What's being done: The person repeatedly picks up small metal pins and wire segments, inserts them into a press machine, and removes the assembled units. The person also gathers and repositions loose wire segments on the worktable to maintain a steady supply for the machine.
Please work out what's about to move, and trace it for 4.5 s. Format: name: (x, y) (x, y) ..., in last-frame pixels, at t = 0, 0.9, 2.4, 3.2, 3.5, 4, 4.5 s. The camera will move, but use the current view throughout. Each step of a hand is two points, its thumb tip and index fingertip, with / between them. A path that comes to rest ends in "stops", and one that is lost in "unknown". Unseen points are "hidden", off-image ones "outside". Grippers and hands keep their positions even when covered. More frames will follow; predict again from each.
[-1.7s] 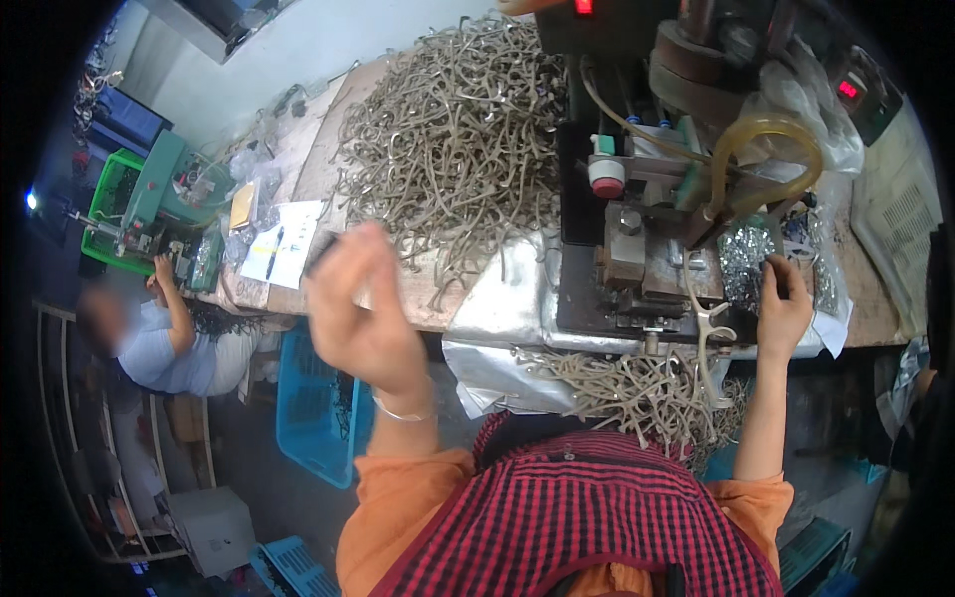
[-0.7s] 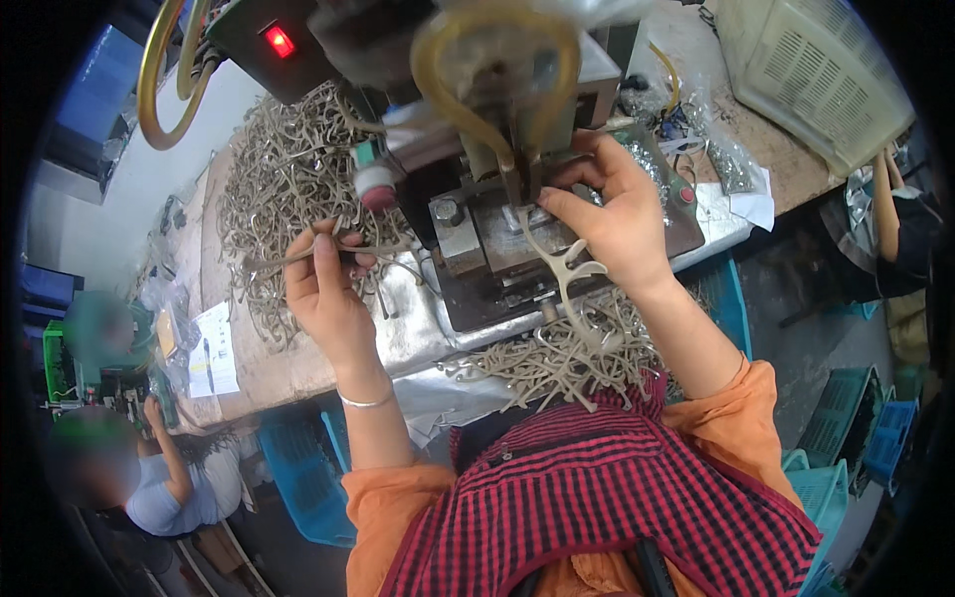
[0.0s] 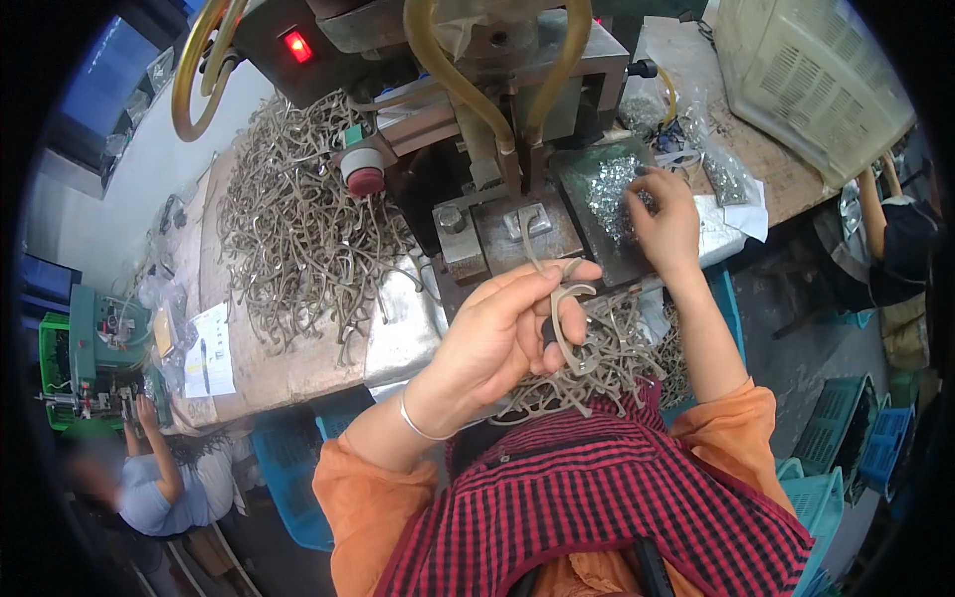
beige branched wire segment: hidden hidden hidden hidden hidden (381, 283) (367, 327)
left hand: (544, 267)/(590, 272) (350, 253)/(339, 256) (539, 313)/(552, 314) (358, 221)/(348, 220) (351, 221)/(350, 229) (358, 249)/(379, 245) (372, 334)/(345, 327)
right hand: (631, 198)/(636, 188) (613, 171)/(616, 160) (625, 206)/(627, 188) (608, 189)/(607, 176) (662, 224)/(661, 214) (540, 208)/(551, 161) (539, 227)/(550, 153)

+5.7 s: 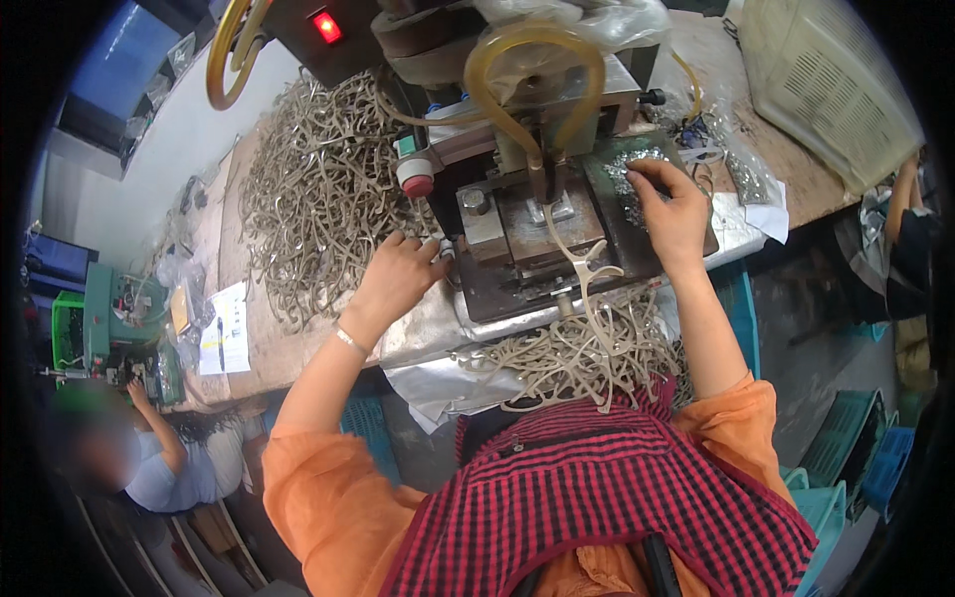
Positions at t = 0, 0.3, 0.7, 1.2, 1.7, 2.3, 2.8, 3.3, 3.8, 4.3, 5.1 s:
beige branched wire segment: hidden hidden (397, 259) (489, 285) (607, 259) (584, 272) (584, 272) hidden hidden hidden hidden
beige branched wire segment: hidden hidden hidden hidden hidden hidden hidden (361, 175) (585, 280) stops
left hand: (425, 276)/(438, 266) (418, 272)/(427, 263) (384, 250)/(382, 250) (514, 268)/(519, 257) (584, 298)/(600, 277) (334, 165)/(324, 175) (328, 196)/(327, 189) (376, 167)/(353, 140) (571, 258)/(608, 265) (551, 366)/(569, 348) (301, 236)/(306, 238)
right hand: (636, 181)/(636, 169) (692, 226)/(693, 215) (568, 196)/(582, 151) (579, 221)/(575, 159) (649, 192)/(654, 181) (629, 174)/(623, 161) (628, 200)/(627, 185) (551, 209)/(586, 122) (658, 193)/(664, 186) (664, 198)/(660, 187) (671, 204)/(669, 192)

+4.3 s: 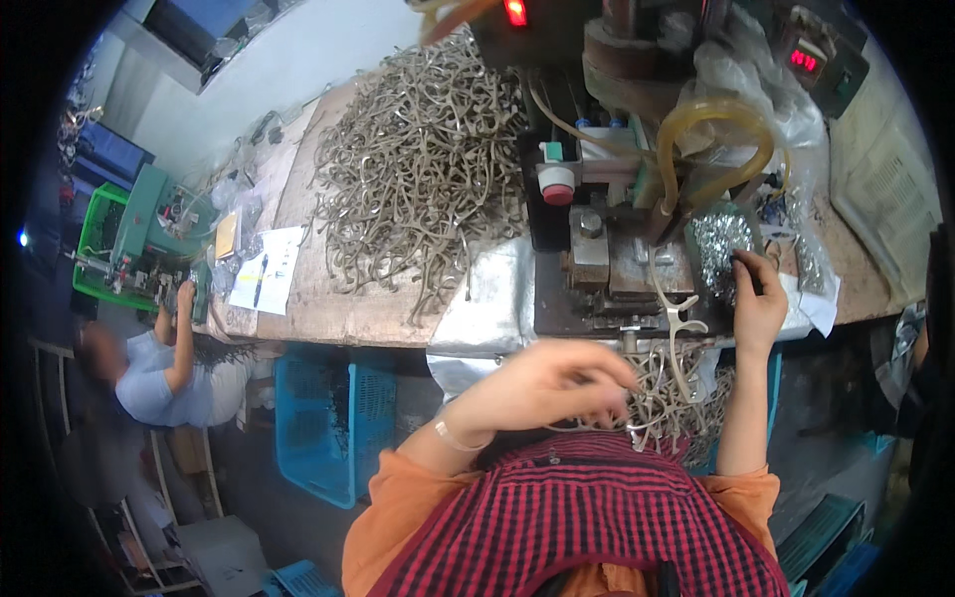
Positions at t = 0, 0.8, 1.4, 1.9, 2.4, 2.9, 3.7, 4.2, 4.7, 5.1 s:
beige branched wire segment: hidden (392, 217) (510, 172) (674, 313) (674, 318) (674, 318) hidden hidden hidden hidden
beige branched wire segment: hidden hidden hidden hidden hidden hidden (426, 214) (687, 312) (674, 315) (674, 315)
left hand: (616, 395)/(633, 382) (383, 196)/(388, 199) (523, 176)/(509, 137) (656, 336)/(671, 335) (473, 296)/(474, 281) (465, 213)/(460, 204) (438, 186)/(440, 187) (665, 333)/(668, 333) (582, 315)/(595, 306) (451, 229)/(467, 222)
right hand: (740, 265)/(740, 254) (750, 274)/(752, 262) (669, 244)/(702, 183) (723, 268)/(730, 262) (744, 264)/(744, 251) (741, 282)/(746, 273) (656, 241)/(677, 189) (725, 271)/(735, 258) (773, 277)/(775, 271) (731, 243)/(734, 230)

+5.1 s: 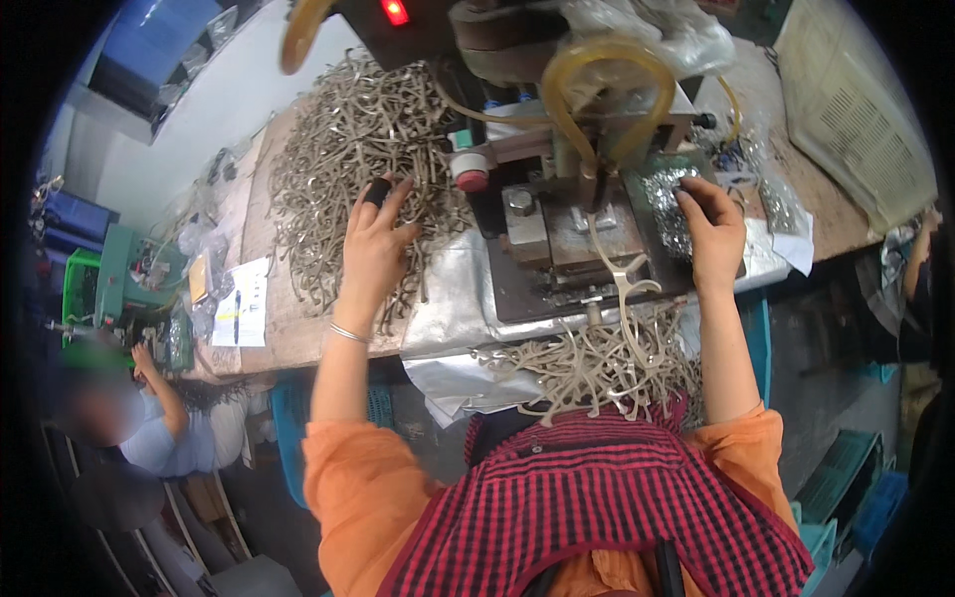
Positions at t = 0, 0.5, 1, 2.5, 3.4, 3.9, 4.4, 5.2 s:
beige branched wire segment: hidden (397, 218) (408, 256) (428, 172) (581, 288) (616, 273) (616, 273) hidden
left hand: (398, 238)/(412, 229) (405, 206)/(407, 194) (418, 262)/(407, 234) (442, 171)/(424, 146) (586, 292)/(611, 290) (458, 373)/(457, 364) (473, 372)/(463, 369) (493, 224)/(506, 216)
right hand: (683, 196)/(684, 183) (643, 206)/(641, 185) (691, 189)/(690, 176) (600, 214)/(616, 153) (627, 270)/(619, 260) (659, 226)/(660, 212) (707, 241)/(706, 225) (618, 240)/(622, 179)

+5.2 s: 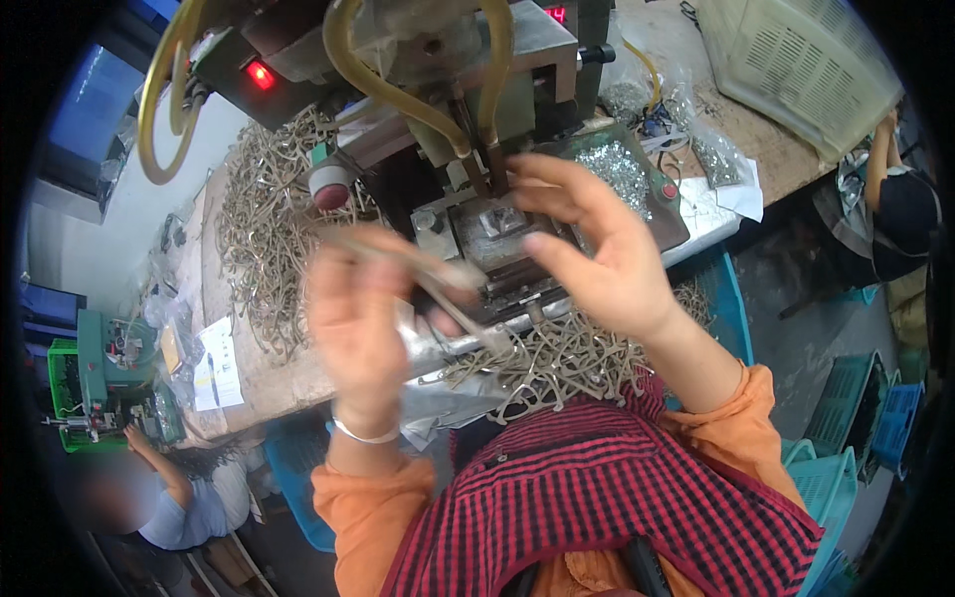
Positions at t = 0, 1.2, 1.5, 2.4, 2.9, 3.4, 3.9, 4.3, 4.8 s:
beige branched wire segment: (418, 272) (542, 277) (542, 277) hidden hidden hidden hidden hidden hidden
beige branched wire segment: hidden hidden hidden (347, 288) (329, 216) (356, 268) (368, 315) (555, 278) (576, 263)
left hand: (385, 256)/(398, 244) outside/(505, 568) outside (314, 272)/(321, 269) (317, 202)/(289, 203) (367, 266)/(356, 250) (351, 296)/(367, 286) (531, 314)/(549, 306) (536, 305)/(561, 286)
right hand: (531, 237)/(524, 174) (608, 179)/(607, 169) (648, 209)/(646, 195) (589, 182)/(586, 169) (504, 210)/(519, 146) (527, 219)/(519, 154) (590, 261)/(564, 264) (621, 209)/(626, 202) (594, 180)/(590, 162)

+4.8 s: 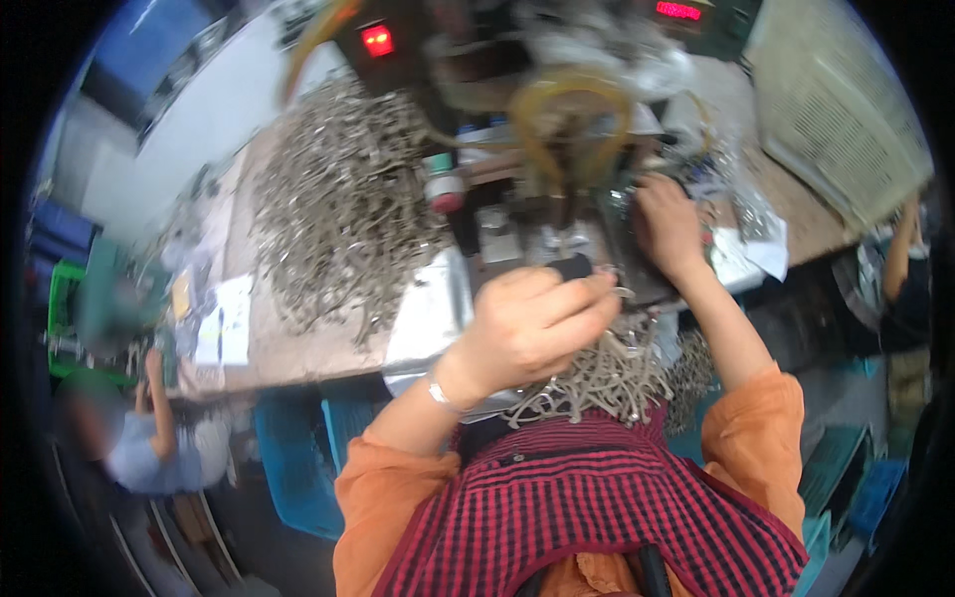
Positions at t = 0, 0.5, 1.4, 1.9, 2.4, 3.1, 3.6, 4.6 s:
beige branched wire segment: (613, 290) (620, 292) (598, 275) hidden hidden hidden hidden hidden
beige branched wire segment: hidden hidden (411, 275) (377, 282) (374, 292) (603, 292) (621, 293) (590, 302)
left hand: (584, 318)/(613, 304) (338, 256)/(338, 248) (401, 238)/(418, 244) (372, 241)/(378, 257) (367, 249)/(378, 263) (585, 314)/(608, 305) (590, 322)/(615, 305) (315, 222)/(319, 221)
right hand: (644, 215)/(644, 198) (653, 219)/(652, 206) (578, 220)/(592, 176) (693, 202)/(695, 177) (652, 229)/(659, 226) (665, 217)/(667, 209) (692, 192)/(693, 189) (629, 223)/(631, 194)

